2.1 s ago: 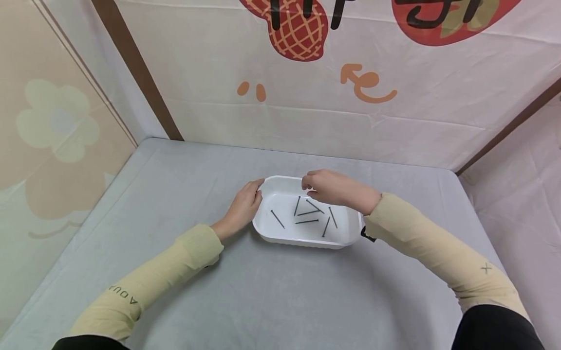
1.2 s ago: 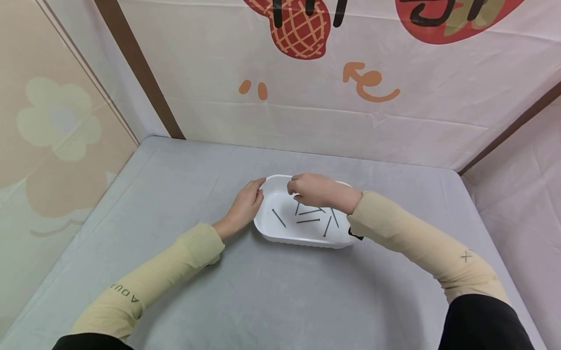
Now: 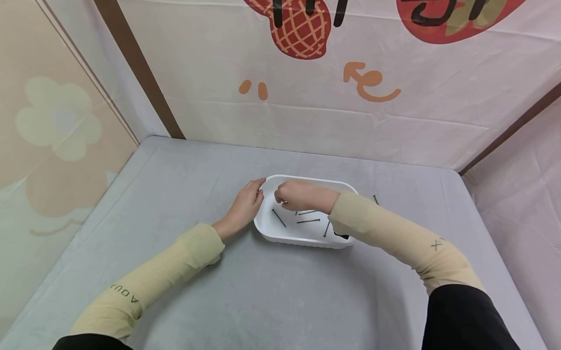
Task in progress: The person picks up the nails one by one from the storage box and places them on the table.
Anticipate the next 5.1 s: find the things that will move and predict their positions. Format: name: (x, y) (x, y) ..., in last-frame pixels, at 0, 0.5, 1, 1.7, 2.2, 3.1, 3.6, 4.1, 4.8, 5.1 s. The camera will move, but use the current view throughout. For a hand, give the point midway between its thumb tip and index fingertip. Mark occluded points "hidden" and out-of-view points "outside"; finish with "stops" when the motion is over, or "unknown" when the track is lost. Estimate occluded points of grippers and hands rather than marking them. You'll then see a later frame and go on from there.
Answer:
dark metal nail: (279, 218) (279, 218) (279, 218) (279, 218) (283, 215) (282, 213) (283, 211) (284, 209) (289, 205) (291, 204)
right hand: (270, 203) (268, 204) (267, 207) (266, 214) (269, 212) (269, 212) (269, 210) (268, 207) (273, 204) (275, 202)

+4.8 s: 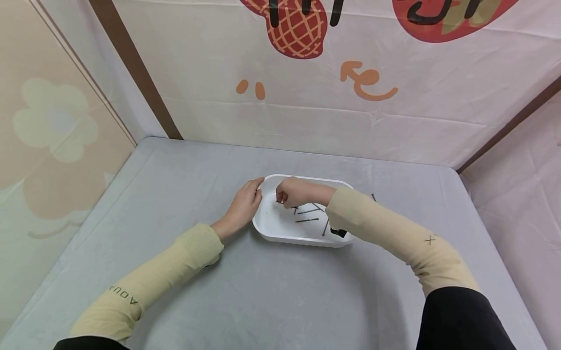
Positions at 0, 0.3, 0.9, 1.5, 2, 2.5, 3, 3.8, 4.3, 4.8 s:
dark metal nail: (287, 205) (289, 204) (294, 202) (302, 201) (310, 201) (318, 200) (327, 201) (337, 200) (342, 200) (349, 200)
right hand: (271, 203) (274, 202) (279, 200) (286, 199) (294, 198) (303, 198) (310, 198) (321, 198) (326, 198) (334, 198)

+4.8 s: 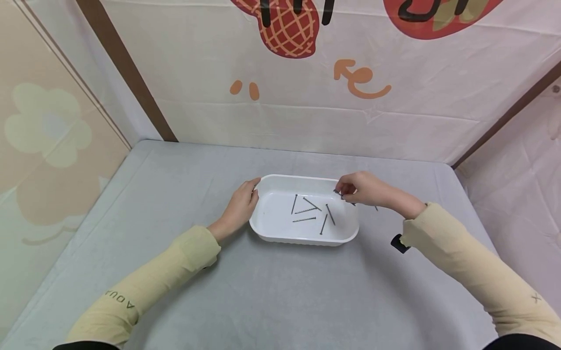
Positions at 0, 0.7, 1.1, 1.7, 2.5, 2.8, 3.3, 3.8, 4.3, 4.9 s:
dark metal nail: (345, 198) (353, 199) (360, 201) (369, 206) (381, 211) (385, 213) (389, 215) (393, 216) stops
right hand: (330, 196) (338, 198) (345, 200) (354, 204) (366, 207) (370, 209) (375, 209) (380, 211) (383, 214) (381, 217)

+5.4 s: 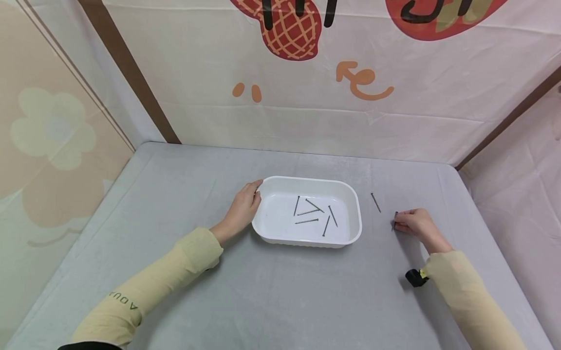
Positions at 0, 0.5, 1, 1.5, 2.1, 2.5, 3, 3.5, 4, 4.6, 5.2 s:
right hand: (381, 219) (382, 220) (382, 219) (381, 214) (371, 208) (365, 205) (359, 202) (350, 201) (338, 204) (329, 204) (320, 207)

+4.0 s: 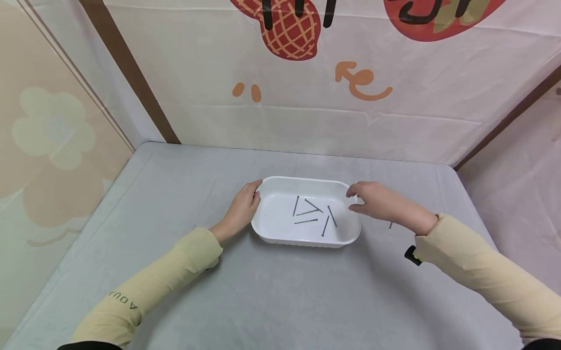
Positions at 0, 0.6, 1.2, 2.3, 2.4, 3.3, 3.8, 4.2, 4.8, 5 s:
right hand: (337, 204) (328, 203) (320, 206) (304, 203) (302, 203) (291, 202) (283, 200) stops

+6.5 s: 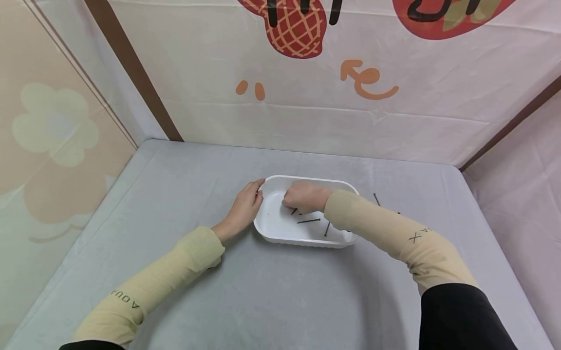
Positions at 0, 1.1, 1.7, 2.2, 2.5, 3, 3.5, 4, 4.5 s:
dark metal nail: (295, 210) (293, 202) (297, 200) (300, 197) (303, 194) (308, 191) (317, 190) (327, 188) (336, 186)
right hand: (286, 207) (286, 201) (289, 198) (292, 196) (295, 193) (301, 190) (310, 189) (320, 187) (329, 187)

